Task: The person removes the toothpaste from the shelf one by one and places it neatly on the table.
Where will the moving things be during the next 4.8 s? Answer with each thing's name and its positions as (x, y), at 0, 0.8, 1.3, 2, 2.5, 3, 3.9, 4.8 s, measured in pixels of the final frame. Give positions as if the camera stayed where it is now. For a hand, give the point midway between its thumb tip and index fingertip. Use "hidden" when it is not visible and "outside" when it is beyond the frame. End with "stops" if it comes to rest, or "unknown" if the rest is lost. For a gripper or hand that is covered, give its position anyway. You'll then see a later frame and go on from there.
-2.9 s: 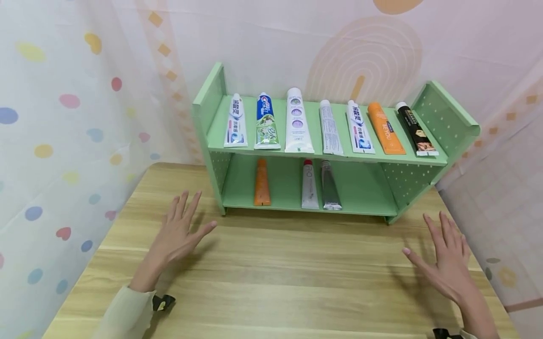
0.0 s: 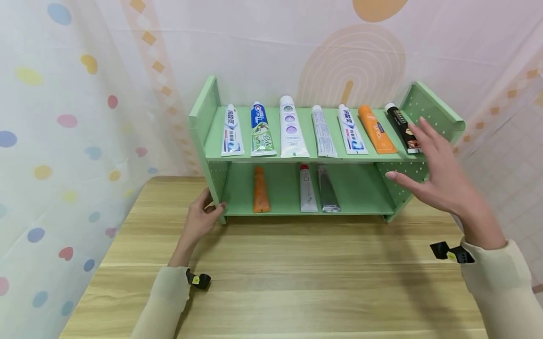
black toothpaste tube with white cap: (404, 129) (403, 129) (403, 130) (408, 139) (411, 143) (414, 148) (423, 161) (433, 188)
right hand: (385, 151) (373, 142) (373, 144) (391, 148) (395, 149) (401, 153) (411, 170) (421, 195)

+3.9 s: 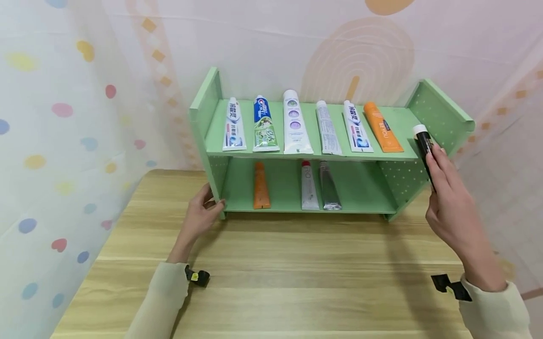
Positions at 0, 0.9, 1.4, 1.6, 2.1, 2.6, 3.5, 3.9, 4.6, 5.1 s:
black toothpaste tube with white cap: (430, 161) (440, 189) (435, 208) (424, 213) (410, 226) (407, 236) (400, 250) (397, 252) (394, 259) (394, 259)
right hand: (417, 170) (427, 196) (422, 214) (412, 220) (397, 231) (396, 243) (390, 255) (382, 259) (383, 272) (376, 256)

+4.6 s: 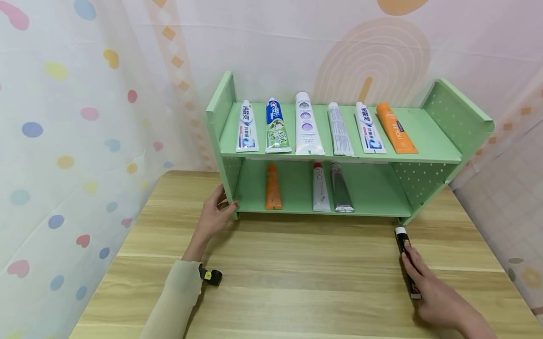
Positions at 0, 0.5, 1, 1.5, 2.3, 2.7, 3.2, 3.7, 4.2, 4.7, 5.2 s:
right hand: (397, 276) (389, 259) (393, 231) (400, 213) (406, 190) (411, 168) (414, 136) (402, 114) (389, 114) (378, 120) (376, 123)

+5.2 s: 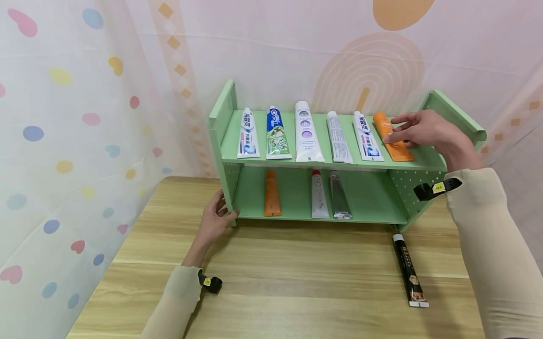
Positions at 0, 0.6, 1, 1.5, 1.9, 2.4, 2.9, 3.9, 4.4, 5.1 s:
orange toothpaste tube with blue logo: (393, 137) (392, 138) (394, 137) (398, 137) (400, 137) (398, 140) (387, 147) (354, 170) (329, 188) (302, 208)
right hand: (374, 131) (372, 132) (375, 130) (380, 130) (385, 132) (385, 135) (375, 142) (344, 165) (319, 183) (292, 204)

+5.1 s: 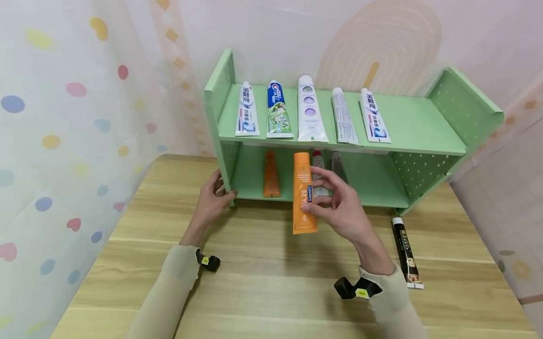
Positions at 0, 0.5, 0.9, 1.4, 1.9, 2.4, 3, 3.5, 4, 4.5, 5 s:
orange toothpaste tube with blue logo: (304, 193) (287, 204) (274, 213) (258, 226) (250, 235) (245, 238) (239, 239) stops
right hand: (293, 188) (275, 198) (262, 206) (246, 219) (239, 228) (233, 230) (229, 231) (230, 233) (230, 234) (234, 226) (233, 223)

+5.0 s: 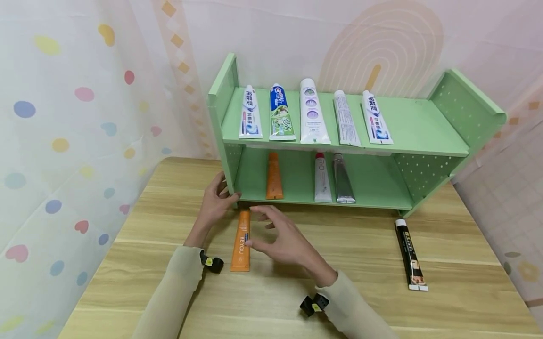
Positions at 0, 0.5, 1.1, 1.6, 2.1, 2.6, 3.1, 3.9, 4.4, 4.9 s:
right hand: (237, 224) (243, 215) (259, 205) (274, 195) (298, 182) (327, 171) (350, 155) (375, 127) (382, 109) (378, 97)

